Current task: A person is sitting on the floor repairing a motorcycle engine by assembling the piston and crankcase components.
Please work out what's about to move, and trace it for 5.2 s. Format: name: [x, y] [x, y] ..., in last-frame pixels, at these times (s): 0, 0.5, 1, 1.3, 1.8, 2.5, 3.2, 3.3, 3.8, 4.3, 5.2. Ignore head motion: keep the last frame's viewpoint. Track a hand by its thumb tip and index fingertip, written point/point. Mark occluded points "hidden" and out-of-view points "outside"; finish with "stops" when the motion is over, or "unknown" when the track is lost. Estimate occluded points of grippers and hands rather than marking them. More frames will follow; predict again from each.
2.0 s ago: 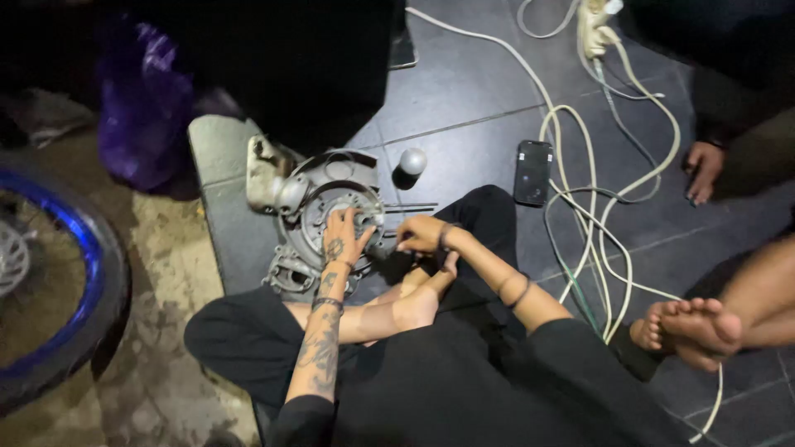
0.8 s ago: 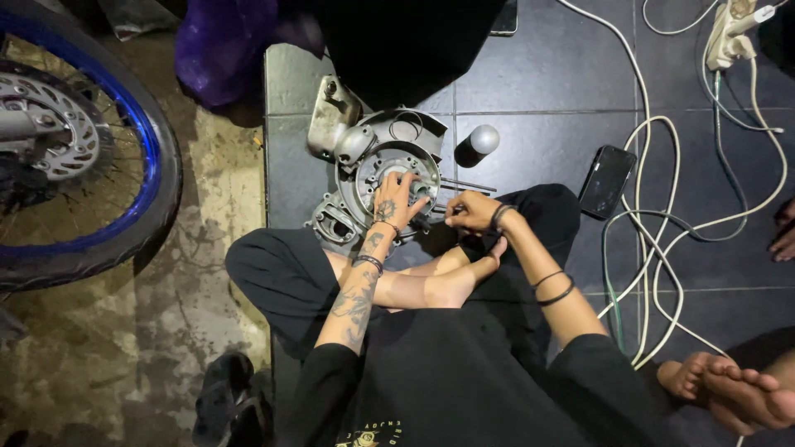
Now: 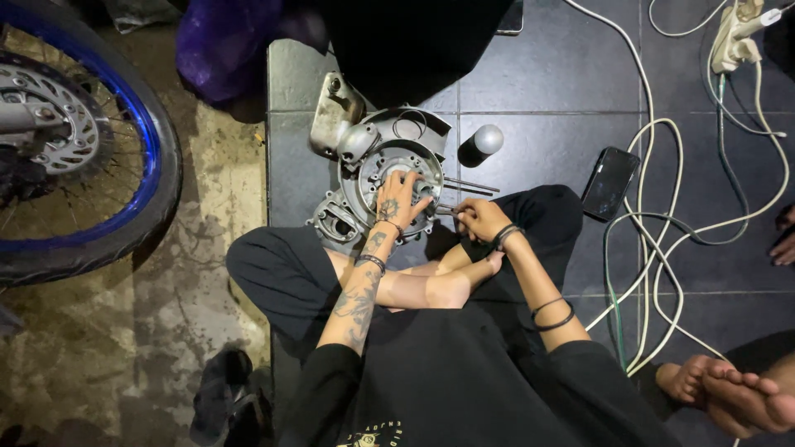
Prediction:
flat metal file: [447, 210] [443, 209] [448, 215] [439, 216] [448, 226] [451, 207] [444, 210] [444, 208] [447, 211] [445, 231] [504, 241]
left hand: [429, 200]/[421, 179] [430, 200]/[421, 180] [429, 200]/[419, 181] [429, 199]/[418, 179] [430, 198]/[419, 179] [429, 201]/[419, 180] [429, 201]/[418, 180] [429, 201]/[419, 180] [426, 200]/[416, 179] [421, 189]/[417, 179] [415, 192]/[403, 160]
right hand: [459, 220]/[453, 213] [455, 220]/[445, 212] [459, 233]/[458, 225] [445, 226]/[443, 211] [459, 244]/[457, 234] [450, 202]/[452, 199] [450, 215]/[451, 214] [443, 213]/[445, 213] [456, 219]/[461, 225] [459, 229]/[448, 225] [512, 245]/[499, 239]

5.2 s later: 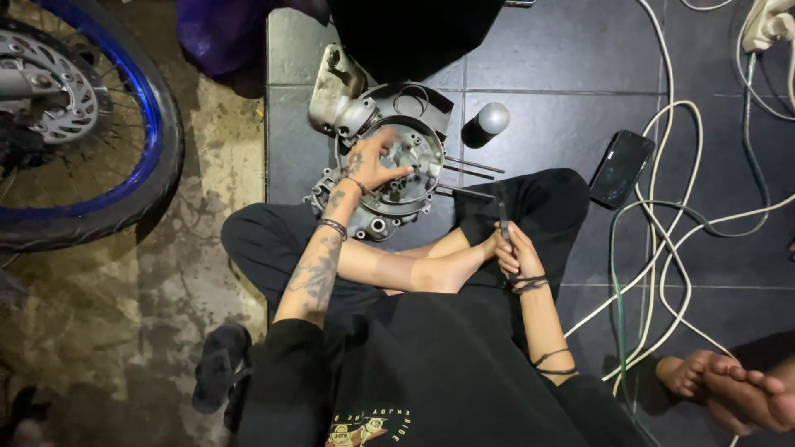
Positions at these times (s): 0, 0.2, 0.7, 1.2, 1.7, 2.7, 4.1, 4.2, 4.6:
flat metal file: [503, 223] [504, 217] [501, 217] [503, 215] [503, 215] [470, 202] [453, 186] [453, 179] [454, 177]
small grey metal engine part: [411, 159] [414, 156] [414, 162] [415, 162] [409, 162] [416, 172] [417, 178] stops
left hand: [411, 171]/[400, 138] [410, 167]/[407, 106] [418, 164]/[438, 135] [421, 175]/[434, 167] [424, 176]/[422, 175] [411, 195]/[404, 159] [419, 205]/[403, 168] stops
right hand: [511, 228]/[498, 222] [512, 222]/[496, 215] [509, 222]/[492, 215] [512, 221]/[494, 212] [511, 220]/[494, 212] [483, 212]/[479, 203] [459, 192]/[457, 182] [460, 186]/[454, 176] [432, 179]/[449, 177]

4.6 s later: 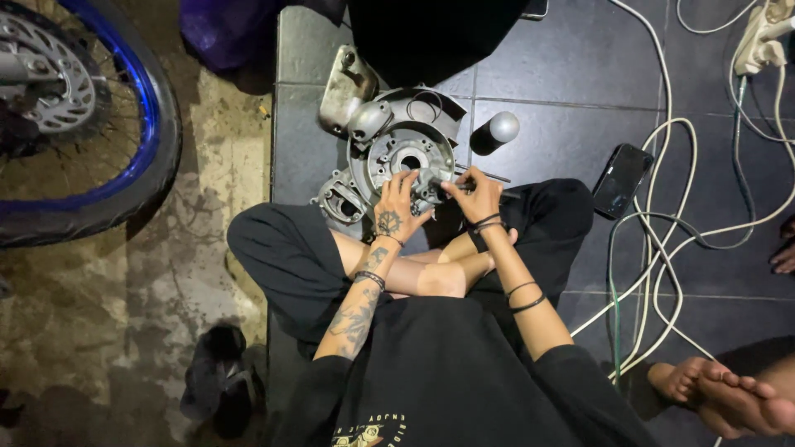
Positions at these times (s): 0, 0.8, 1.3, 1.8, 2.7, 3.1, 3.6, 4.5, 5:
flat metal file: [466, 184] [472, 186] [480, 200] [480, 183] [487, 175] [491, 175] [471, 153] [478, 168] [479, 177]
right hand: [444, 185]/[460, 184] [443, 191]/[463, 187] [435, 201]/[452, 197] [439, 185]/[458, 181] [437, 184]/[457, 175] [449, 180]/[466, 174] [416, 195]/[434, 175] [426, 193]/[450, 177] [431, 201]/[453, 186]

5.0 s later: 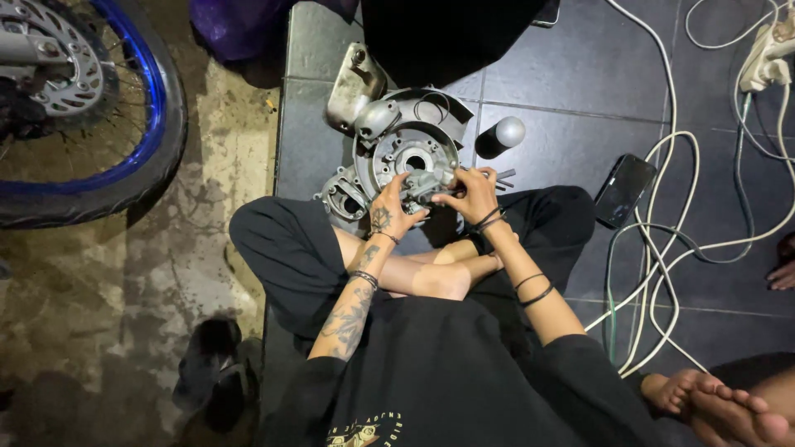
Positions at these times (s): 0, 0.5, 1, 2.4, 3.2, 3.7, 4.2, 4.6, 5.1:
flat metal file: [479, 180] [444, 204] [445, 205] [401, 210] [439, 193] [417, 212] [458, 185] [449, 185] [434, 182]
small grey metal engine part: [425, 186] [421, 187] [422, 187] [422, 182] [412, 182] [404, 178] [422, 172] [421, 174] [411, 174]
left hand: [426, 213]/[409, 174] [427, 212]/[407, 170] [426, 217]/[410, 171] [388, 206]/[377, 186] [414, 236]/[420, 209] [405, 187]/[378, 169] [435, 204]/[399, 146] [427, 196]/[407, 153] [422, 194]/[404, 151]
right hand: [431, 201]/[453, 188] [438, 205]/[441, 190] [441, 200]/[449, 187] [408, 213]/[394, 202] [425, 195]/[430, 175] [408, 222]/[417, 198] [456, 186]/[456, 176] [449, 198]/[452, 177] [435, 191]/[436, 167]

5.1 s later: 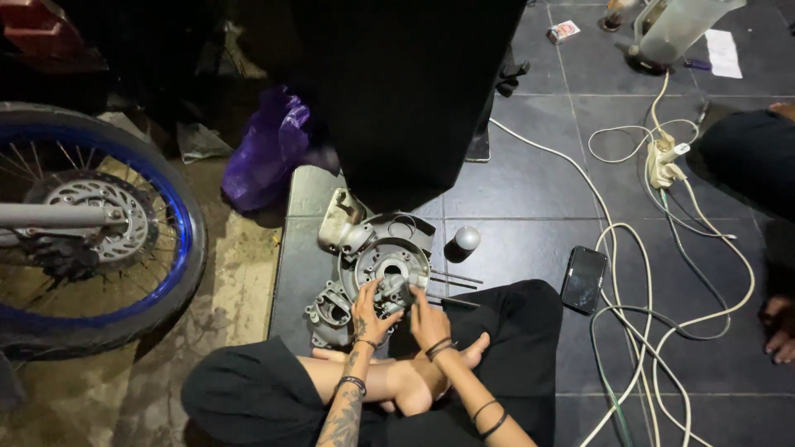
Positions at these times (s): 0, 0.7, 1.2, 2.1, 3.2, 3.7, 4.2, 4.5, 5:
flat metal file: [411, 300] [413, 309] [543, 293] [410, 306] [440, 285] [445, 258] [441, 266] [460, 283] [461, 283]
left hand: [404, 314]/[384, 277] [409, 316]/[388, 278] [407, 320]/[383, 283] [408, 319]/[386, 283] [407, 316]/[380, 282] [408, 320]/[381, 286] [410, 320]/[383, 287] [412, 319]/[387, 286] [385, 306]/[384, 285]
right hand: [413, 308]/[411, 288] [417, 318]/[411, 300] [528, 287]/[551, 280] [414, 315]/[416, 309] [431, 295]/[428, 284] [409, 288]/[417, 278] [403, 294]/[414, 283] [418, 308]/[430, 298] [421, 305]/[433, 295]

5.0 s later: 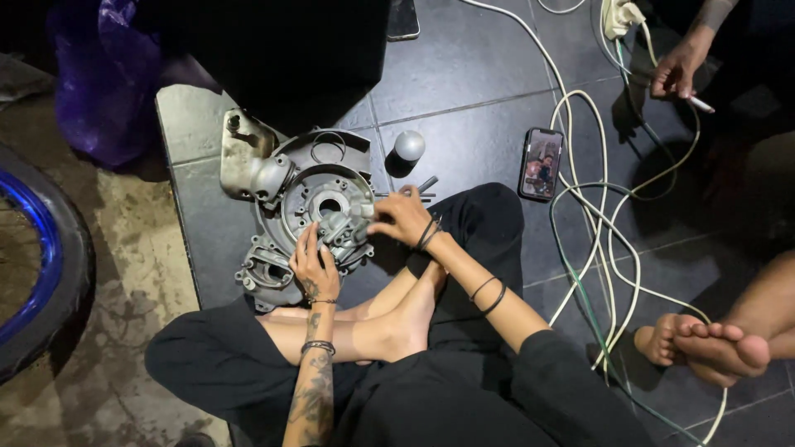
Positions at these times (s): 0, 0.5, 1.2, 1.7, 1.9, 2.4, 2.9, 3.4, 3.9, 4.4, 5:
flat metal file: [405, 199] [394, 197] [390, 204] [411, 203] [399, 211] [394, 224] [414, 214] [391, 225] [391, 220] [365, 229] [374, 224]
right hand: [366, 234]/[377, 219] [350, 241]/[361, 224] [344, 238]/[358, 225] [366, 228]/[378, 217] [356, 244]/[369, 233] [364, 245]/[376, 235] [379, 222]/[391, 217] [384, 227]/[392, 228] [386, 225]/[396, 222] [346, 243]/[359, 239] [361, 230]/[374, 229]

